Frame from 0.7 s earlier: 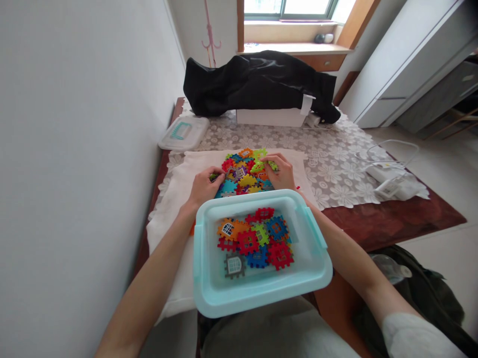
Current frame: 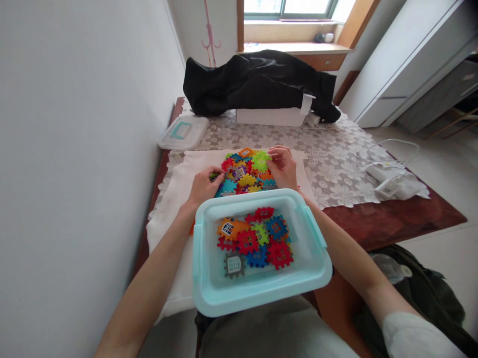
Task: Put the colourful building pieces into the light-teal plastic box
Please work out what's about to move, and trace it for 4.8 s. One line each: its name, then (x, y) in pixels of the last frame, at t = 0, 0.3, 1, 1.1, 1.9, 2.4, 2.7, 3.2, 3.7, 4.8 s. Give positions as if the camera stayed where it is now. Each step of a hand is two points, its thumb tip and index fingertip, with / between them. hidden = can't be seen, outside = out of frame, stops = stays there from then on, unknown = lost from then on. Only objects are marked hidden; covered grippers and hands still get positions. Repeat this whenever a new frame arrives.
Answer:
lime green window piece: (261, 160) (263, 159) (264, 185) (264, 190) (274, 220) (274, 220) (274, 220) (274, 220) (274, 220) hidden
yellow gear piece: (248, 180) (248, 180) (248, 180) (248, 180) (248, 180) (248, 180) (252, 176) (258, 170) (265, 162) (275, 219)
right hand: (266, 160)/(269, 156) (269, 158)/(273, 154) (270, 177)/(272, 174) (269, 181)/(271, 176) (266, 169)/(260, 172) (254, 179)/(252, 174) (258, 178)/(254, 174) (262, 169)/(259, 163) (269, 160)/(271, 155) (256, 170)/(254, 160)

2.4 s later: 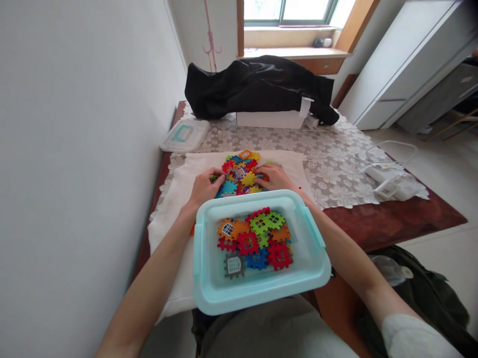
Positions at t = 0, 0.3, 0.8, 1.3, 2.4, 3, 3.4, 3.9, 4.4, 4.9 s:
yellow gear piece: (249, 179) (251, 178) (257, 172) (264, 164) (275, 220) stops
orange and lime green pieces: hidden hidden hidden hidden (269, 168) (269, 169) (269, 169) (274, 164) (279, 164) (286, 166)
right hand: (253, 181)/(252, 176) (258, 179)/(254, 176) (261, 171)/(259, 165) (268, 161)/(270, 157) (255, 171)/(253, 162) (256, 177)/(259, 163) (262, 171)/(262, 167) (267, 166)/(268, 165) (266, 159)/(275, 173) (290, 139)/(283, 157)

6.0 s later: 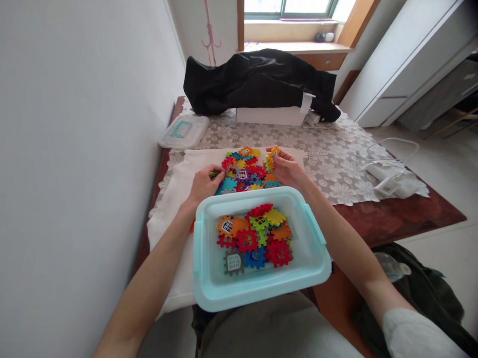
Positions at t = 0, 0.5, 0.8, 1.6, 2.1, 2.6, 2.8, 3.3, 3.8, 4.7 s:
orange and lime green pieces: (272, 158) (276, 176) (282, 178) (277, 216) stops
right hand: (270, 156)/(268, 151) (280, 173)/(270, 169) (284, 178)/(275, 175) (273, 160)/(262, 171) (254, 180)/(252, 170) (263, 169)/(261, 163) (261, 170)/(265, 165) (268, 168)/(259, 165) (273, 164)/(263, 158) (263, 170)/(259, 167)

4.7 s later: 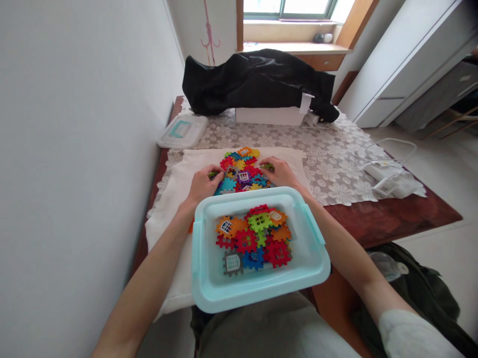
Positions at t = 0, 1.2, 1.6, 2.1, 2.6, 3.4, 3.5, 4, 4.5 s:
grey and lime green window pieces: (267, 167) (273, 164) (269, 169) (283, 176) (293, 183) (282, 253) stops
right hand: (262, 170)/(258, 167) (262, 162)/(265, 164) (266, 156)/(271, 159) (281, 161)/(281, 164) (290, 168)/(286, 170) (270, 199)/(258, 202) (272, 199)/(257, 201) (259, 163)/(254, 169) (256, 177)/(256, 172)

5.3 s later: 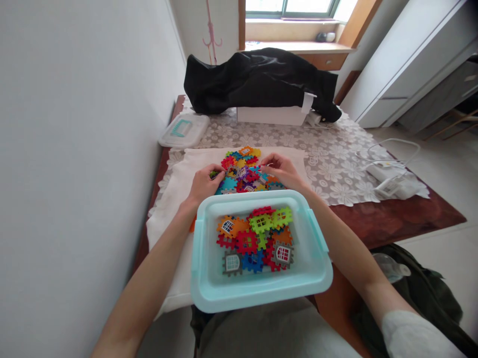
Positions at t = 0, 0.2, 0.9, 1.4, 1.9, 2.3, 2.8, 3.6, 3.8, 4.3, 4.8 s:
red square and light blue gear pieces: (258, 172) (259, 170) (284, 183) (287, 195) (252, 222) stops
orange and grey pieces: hidden hidden hidden hidden hidden hidden hidden (267, 179) (268, 174) (272, 166) (281, 172)
right hand: (258, 169)/(263, 167) (261, 166)/(265, 164) (290, 174)/(287, 171) (292, 191)/(285, 184) (270, 169)/(264, 174) (254, 180)/(254, 174) (256, 175)/(256, 172) (263, 182)/(257, 168) (262, 175)/(259, 168) (265, 162)/(269, 159) (281, 168)/(282, 162)

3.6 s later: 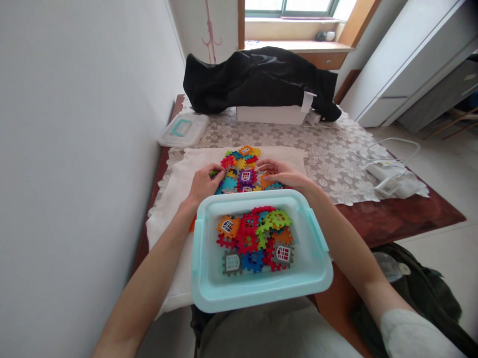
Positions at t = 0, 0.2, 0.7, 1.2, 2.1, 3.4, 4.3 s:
orange and grey pieces: (267, 178) (268, 173) (272, 165) (281, 171) (294, 179) (291, 214) (291, 214)
right hand: (263, 181)/(257, 167) (261, 175)/(259, 168) (265, 161)/(269, 159) (281, 167)/(282, 161) (294, 168)/(290, 168) (254, 185)/(252, 176) (253, 176)/(253, 174)

